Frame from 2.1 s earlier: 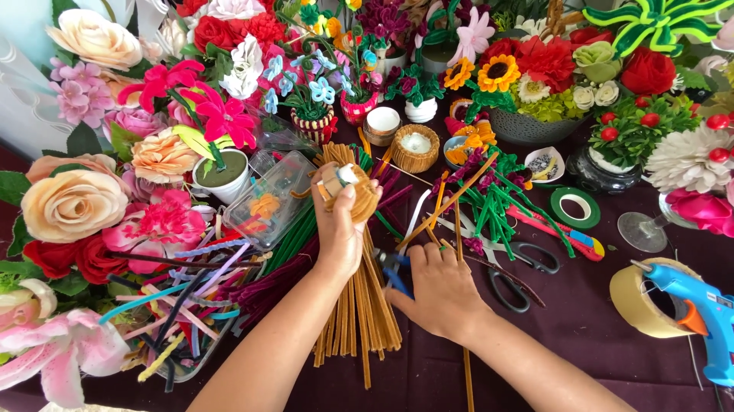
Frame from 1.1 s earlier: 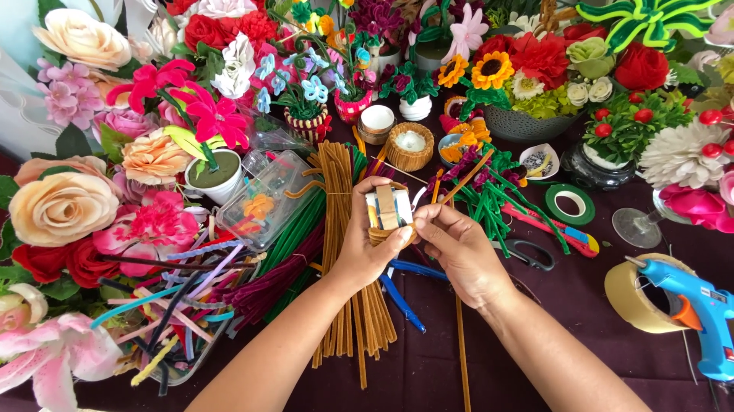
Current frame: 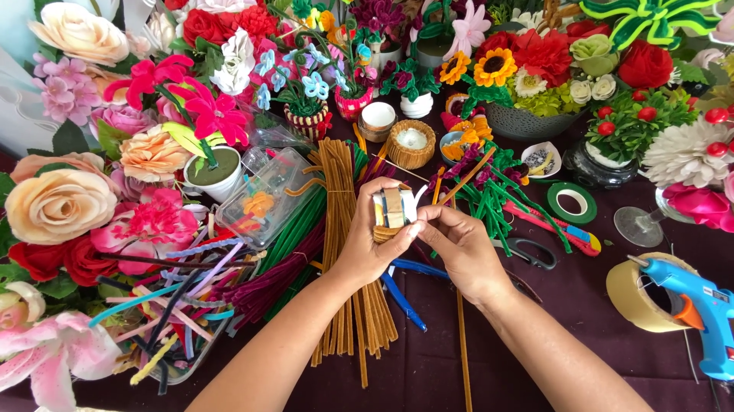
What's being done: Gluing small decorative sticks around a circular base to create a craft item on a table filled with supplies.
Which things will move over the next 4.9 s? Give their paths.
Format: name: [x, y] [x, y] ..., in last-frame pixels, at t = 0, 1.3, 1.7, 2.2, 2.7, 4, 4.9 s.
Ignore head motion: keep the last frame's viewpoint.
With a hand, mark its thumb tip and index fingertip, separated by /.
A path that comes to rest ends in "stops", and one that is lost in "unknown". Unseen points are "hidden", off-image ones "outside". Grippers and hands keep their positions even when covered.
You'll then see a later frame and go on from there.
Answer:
small pot wrapped in brown pipe cleaners: [395, 213] [363, 184] [379, 199] [393, 206] [390, 206] [392, 212] [383, 200]
brown pipe cleaner: [456, 188] [432, 204] [529, 242] [436, 219] [428, 214] [508, 225] [421, 209]
left hand: [413, 229]/[394, 186] [385, 197]/[347, 153] [417, 223]/[370, 159] [430, 245]/[398, 175] [428, 239]/[393, 173] [407, 229]/[395, 175] [415, 226]/[379, 168]
right hand: [415, 221]/[411, 220] [458, 205]/[439, 204] [435, 213]/[426, 209] [423, 220]/[417, 216] [421, 222]/[412, 211] [426, 221]/[419, 226] [433, 216]/[409, 203]

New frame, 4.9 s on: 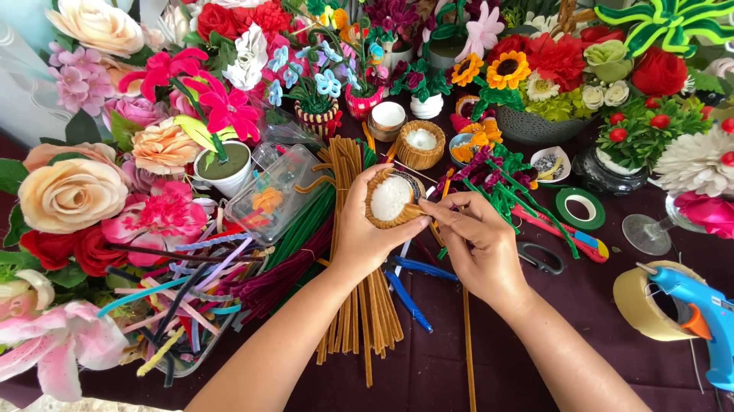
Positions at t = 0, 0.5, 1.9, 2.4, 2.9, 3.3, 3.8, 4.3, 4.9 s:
small pot wrapped in brown pipe cleaners: [393, 199] [402, 206] [370, 191] [383, 200] [385, 201] [371, 195] [381, 198] [406, 212] [406, 210]
blue-handled wire cutters: [406, 278] [406, 278] [425, 236] [418, 229] [418, 234] [419, 228] [407, 276] stops
brown pipe cleaner: [434, 209] [461, 231] [433, 173] [449, 190] [459, 185] [426, 204] [426, 204] hidden hidden
left hand: [425, 226]/[390, 167] [413, 217]/[404, 175] [362, 178]/[360, 163] [384, 193]/[377, 172] [384, 193]/[375, 173] [367, 186]/[356, 168] [385, 198]/[371, 170] [419, 225]/[403, 184] [425, 228]/[404, 183]
right hand: [444, 216]/[421, 203] [430, 220]/[421, 212] [421, 259]/[415, 238] [419, 241]/[404, 242] [417, 228]/[404, 246] [409, 235]/[411, 245] [419, 229]/[415, 224] [431, 216]/[426, 217] [429, 218]/[427, 214]

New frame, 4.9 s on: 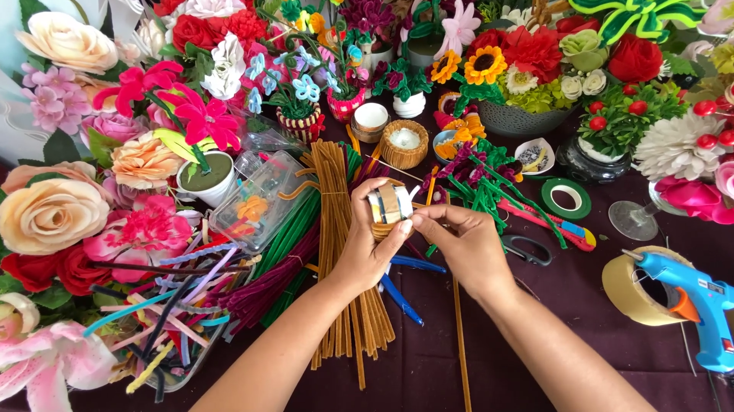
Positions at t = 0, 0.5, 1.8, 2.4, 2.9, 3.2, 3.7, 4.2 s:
small pot wrapped in brown pipe cleaners: [389, 211] [393, 212] [375, 201] [373, 207] [375, 208] [376, 210] [368, 200] [377, 202]
brown pipe cleaner: hidden hidden [408, 201] [495, 225] [492, 226] [492, 226] [396, 206] [434, 222]
left hand: [408, 227]/[385, 184] [409, 229]/[392, 187] [413, 230]/[369, 169] [395, 222]/[375, 172] [396, 225]/[378, 174] [397, 226]/[379, 176] [401, 219]/[361, 170] [385, 207]/[374, 175]
right hand: [411, 217]/[409, 213] [412, 217]/[409, 219] [420, 201]/[414, 201] [414, 212]/[410, 221] [413, 212]/[411, 222] [411, 214]/[409, 222] [411, 209]/[393, 206] [405, 211]/[395, 208]

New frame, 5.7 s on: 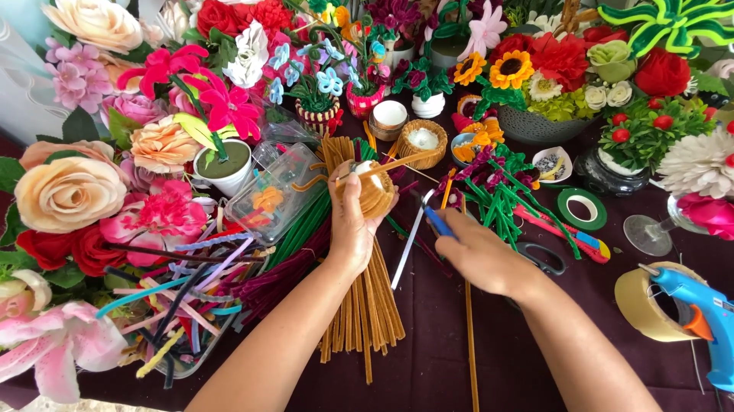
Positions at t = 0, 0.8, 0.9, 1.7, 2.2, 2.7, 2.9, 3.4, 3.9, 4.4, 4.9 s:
small pot wrapped in brown pipe cleaners: [368, 190] [377, 195] [377, 195] [377, 196] [367, 192] [399, 207] [399, 208] [399, 204] [403, 205] [390, 194] [339, 177]
blue-handled wire cutters: [437, 221] [418, 226] [418, 227] [422, 231] [411, 275] [419, 275] stops
brown pipe cleaner: [396, 164] [424, 177] [424, 177] hidden hidden hidden hidden hidden hidden hidden hidden
left hand: [354, 177]/[350, 165] [379, 194]/[363, 173] [382, 195]/[364, 172] [381, 195]/[363, 172] [365, 187]/[350, 171] [413, 218]/[397, 182] [417, 219]/[399, 182] [422, 218]/[397, 181] [423, 222]/[401, 180] [405, 205]/[385, 169] [312, 175]/[318, 147]
right hand: [436, 243]/[428, 225] [414, 232]/[403, 242] [415, 231]/[404, 242] [409, 233]/[407, 248] [396, 271]/[410, 242] [422, 211]/[415, 213] [423, 212]/[423, 210] [418, 212]/[418, 204] [421, 213]/[418, 210] [428, 200]/[423, 192] [382, 197]/[382, 186]

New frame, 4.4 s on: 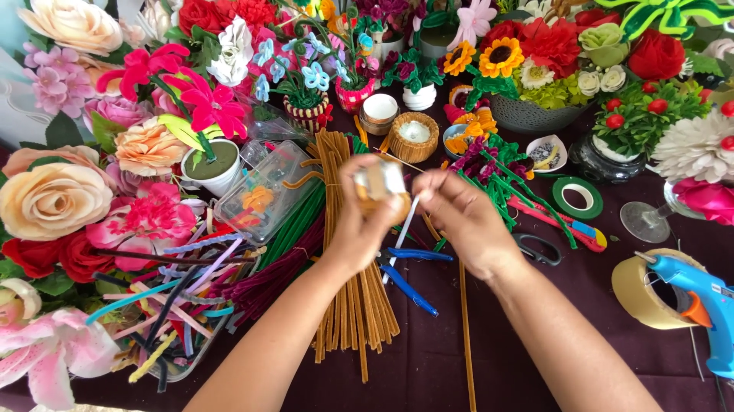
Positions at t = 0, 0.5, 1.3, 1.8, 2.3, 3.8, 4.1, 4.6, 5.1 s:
small pot wrapped in brown pipe cleaners: [381, 189] [328, 172] [396, 201] [393, 204] [392, 205] [406, 225] [410, 231] [408, 225] [404, 220]
brown pipe cleaner: hidden hidden [407, 195] [418, 208] [414, 212] [428, 250] [432, 261] [427, 259] [423, 230]
left hand: [396, 200]/[375, 163] [301, 172]/[307, 143] [423, 216]/[401, 168] [412, 207]/[401, 169] [405, 203]/[399, 169] [428, 233]/[425, 192] [435, 249]/[430, 201] [434, 256]/[426, 199] [427, 248]/[420, 192]
right hand: [419, 194]/[415, 186] [376, 192]/[376, 181] [420, 210]/[415, 202] [418, 215]/[410, 214] [419, 225]/[416, 209] [425, 220]/[417, 206] [426, 226]/[416, 216] [428, 238]/[418, 222] [425, 243]/[423, 229]

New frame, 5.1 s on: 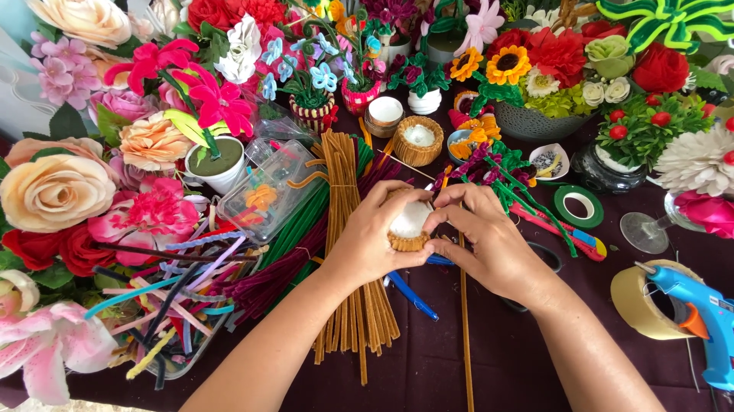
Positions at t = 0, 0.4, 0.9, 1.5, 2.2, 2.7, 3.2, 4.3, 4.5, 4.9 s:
small pot wrapped in brown pipe cleaners: [409, 223] [405, 217] [396, 206] [394, 203] [397, 205] [393, 202] [398, 200] [402, 204] stops
brown pipe cleaner: [428, 235] [425, 230] [419, 222] [418, 221] [421, 221] [423, 220] [431, 230] [418, 215] hidden hidden
left hand: [431, 253]/[426, 196] [425, 246]/[420, 189] [421, 229]/[407, 171] [418, 222]/[406, 170] [418, 225]/[412, 173] [423, 223]/[398, 177] [426, 233]/[397, 184] [410, 205]/[395, 167] [410, 206]/[407, 175] [414, 206]/[417, 189]
right hand: [429, 248]/[428, 234] [426, 242]/[425, 227] [422, 226]/[423, 221] [425, 221]/[438, 234] [428, 219]/[434, 232] [433, 220]/[423, 219] [432, 217]/[423, 209] [422, 219]/[417, 211] [421, 221]/[426, 205] [420, 223]/[425, 204]

